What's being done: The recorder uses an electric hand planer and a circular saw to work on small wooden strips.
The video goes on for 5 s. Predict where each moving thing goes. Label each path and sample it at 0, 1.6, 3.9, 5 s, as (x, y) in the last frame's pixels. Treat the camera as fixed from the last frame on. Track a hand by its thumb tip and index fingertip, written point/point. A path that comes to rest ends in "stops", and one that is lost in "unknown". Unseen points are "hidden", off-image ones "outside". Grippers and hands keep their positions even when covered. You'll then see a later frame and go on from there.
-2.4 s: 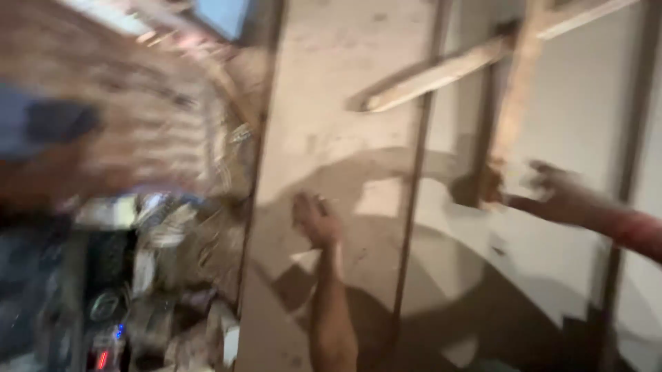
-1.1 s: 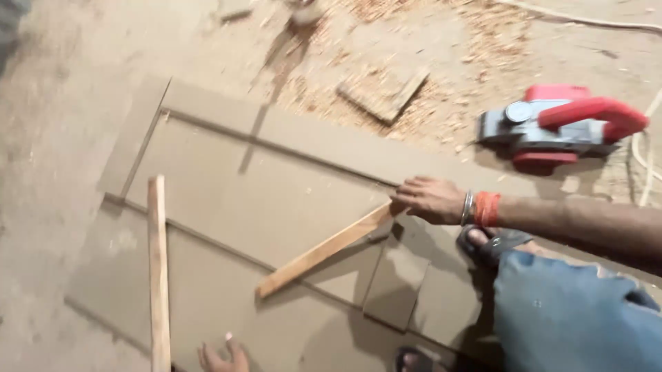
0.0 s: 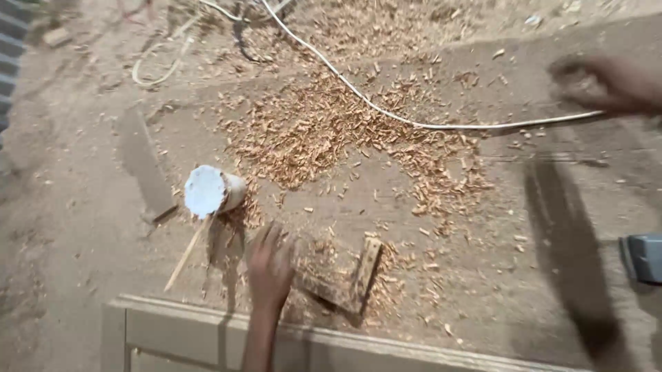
blue circular saw: hidden outside hidden (418, 55)
worn L-shaped try square: (352, 295) (352, 295) (352, 295) (385, 236)
left hand: (293, 246)/(282, 228) outside (415, 289)/(392, 267) (406, 249)/(377, 264)
right hand: (563, 92)/(566, 62) outside unknown

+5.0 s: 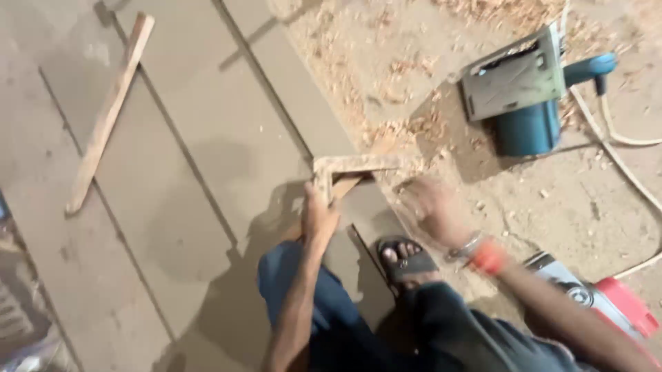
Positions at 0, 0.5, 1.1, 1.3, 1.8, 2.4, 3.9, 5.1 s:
blue circular saw: (525, 91) (538, 92) (513, 174) (503, 175) (469, 158) (439, 165) (610, 170) (453, 184)
shorter orange-brown wooden strip: (346, 184) (356, 175) (315, 205) (309, 203) (304, 207) (293, 211) (340, 210) (303, 221)
worn L-shaped try square: (336, 168) (383, 158) (374, 169) (375, 167) (374, 160) (365, 158) (389, 176) (370, 171)
left hand: (339, 193)/(311, 180) (364, 172)/(354, 145) (364, 189)/(347, 158) (366, 188)/(348, 156) (346, 183)/(339, 155) (341, 190)/(334, 156) (653, 199)/(661, 181) (354, 205)/(344, 173)
right hand: (422, 201)/(409, 181) (598, 95)/(600, 77) (581, 195)/(559, 198) (544, 189)/(539, 181) (462, 176)/(469, 160) (431, 189)/(440, 181) outside (451, 211)/(460, 200)

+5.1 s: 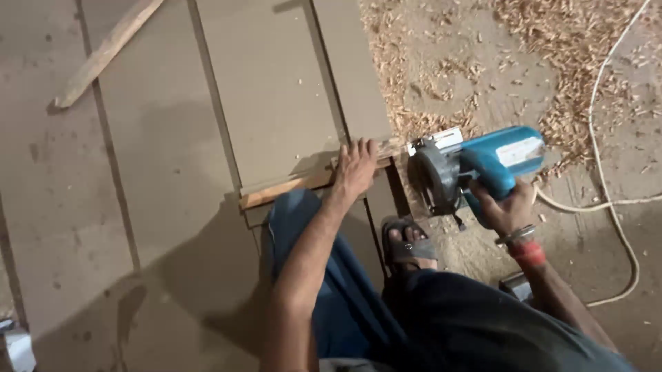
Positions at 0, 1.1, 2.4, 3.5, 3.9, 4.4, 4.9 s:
blue circular saw: (474, 170) (537, 206) (523, 207) (450, 180) (444, 171) (469, 131) (540, 224)
shorter orange-brown wooden strip: (319, 180) (365, 197) (379, 187) (345, 205) (347, 208) (363, 202) (409, 176)
worn L-shaped try square: (389, 155) (302, 126) (274, 127) stops
left hand: (369, 179)/(371, 146) (352, 170)/(327, 142) (403, 178)/(392, 174) (385, 169)/(379, 173) (382, 175)/(380, 175) (383, 176)/(380, 180) (434, 176)/(430, 161)
right hand: (475, 186)/(482, 181) (596, 228)/(586, 224) (577, 227)/(571, 228) (450, 195)/(454, 187) (445, 180)/(448, 169) (501, 121)/(498, 127) (574, 260)/(559, 253)

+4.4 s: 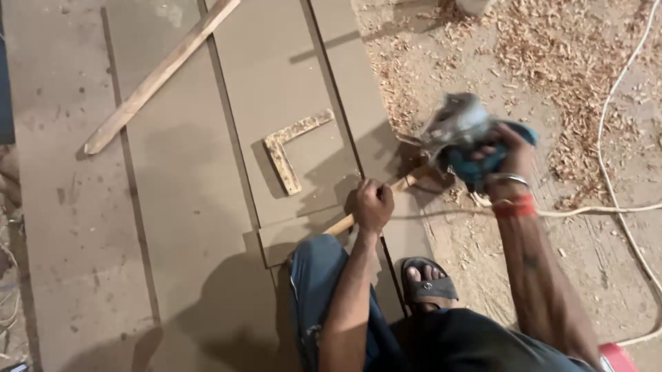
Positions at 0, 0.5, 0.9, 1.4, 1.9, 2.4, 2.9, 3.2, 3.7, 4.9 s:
blue circular saw: (471, 143) (545, 237) (566, 229) (561, 236) (574, 231) (561, 226) (572, 232) (569, 229) (580, 225) (498, 179)
shorter orange-brown wooden strip: (367, 210) (412, 186) (517, 191) (526, 199) (520, 203) (501, 216) (402, 192) (402, 192) (408, 184) (398, 177)
worn L-shaped try square: (281, 143) (281, 143) (281, 143) (281, 143) (281, 143) (281, 143) (281, 143) (290, 143) (406, 183) (414, 167)
left hand: (387, 184)/(384, 188) (437, 185)/(432, 171) (556, 187)/(545, 176) (570, 190)/(559, 183) (565, 192)/(556, 186) (563, 202)/(557, 187) (422, 168)/(409, 148) (319, 160)/(297, 164) (401, 194)/(393, 160) (388, 177)/(386, 158)
right hand: (501, 132)/(498, 139) (581, 275)/(566, 268) (586, 282)/(599, 258) (577, 261)/(577, 262) (574, 259)/(583, 247) (564, 261)/(570, 253) (570, 265)/(574, 254) (576, 263)/(584, 257) (610, 253)/(591, 245) (497, 194)/(501, 191)

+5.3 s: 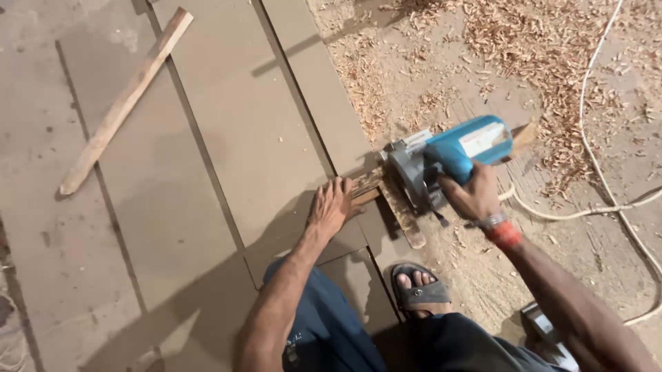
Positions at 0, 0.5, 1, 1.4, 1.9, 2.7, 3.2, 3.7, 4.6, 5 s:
blue circular saw: (445, 163) (521, 223) (537, 246) (542, 253) (500, 212) (457, 172) (446, 130) (511, 211) (533, 225) (543, 231)
shorter orange-brown wooden strip: (365, 196) (388, 183) (388, 183) (392, 191) (403, 176) (403, 185) (403, 191) (418, 211) (426, 176) (426, 176)
worn L-shaped try square: (383, 181) (305, 158) (294, 150) (294, 150) (294, 150) (294, 150) (294, 150) (294, 150) (304, 149) (389, 181)
left hand: (364, 208)/(347, 182) (332, 177)/(303, 164) (485, 144)/(477, 114) (385, 204)/(371, 192) (396, 178)/(389, 182) (403, 185)/(394, 178) (396, 197)/(383, 188) (406, 217)/(397, 218) (307, 170)/(282, 158) (377, 193)/(363, 168)
right hand: (444, 179)/(446, 164) (570, 232)/(555, 226) (605, 291)/(588, 289) (592, 296)/(577, 292) (534, 202)/(526, 203) (454, 184)/(465, 165) (466, 114)/(461, 115) (569, 231)/(555, 229) unknown

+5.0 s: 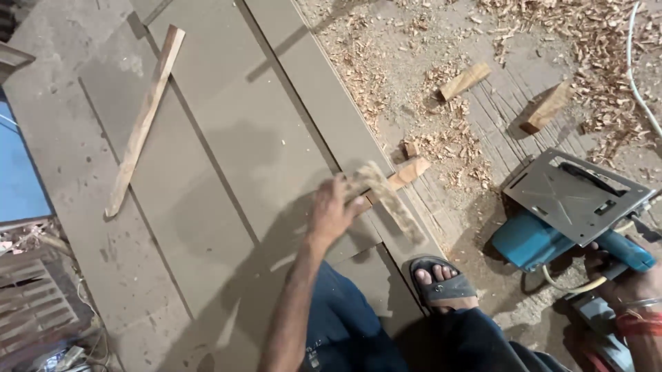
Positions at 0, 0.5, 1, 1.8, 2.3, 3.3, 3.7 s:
blue circular saw: (569, 212) (562, 214) (553, 214) (488, 229) (480, 216) (464, 198) (470, 198)
shorter orange-brown wooden strip: (393, 184) (385, 194) (380, 200) (372, 204) (368, 207) (379, 194) (382, 190)
worn L-shaped try square: (372, 183) (385, 188) (383, 189) (369, 194) (365, 190) stops
left hand: (357, 200)/(340, 176) (373, 216)/(354, 178) (373, 213)/(353, 179) (363, 218)/(346, 185) (351, 206)/(340, 184) (340, 207)/(336, 182) (351, 201)/(337, 179)
right hand: (628, 248)/(600, 239) (623, 245)/(599, 239) (616, 241)/(591, 233) (510, 188)/(506, 201) (436, 188)/(453, 191) (417, 170)/(436, 181) (419, 168)/(437, 182)

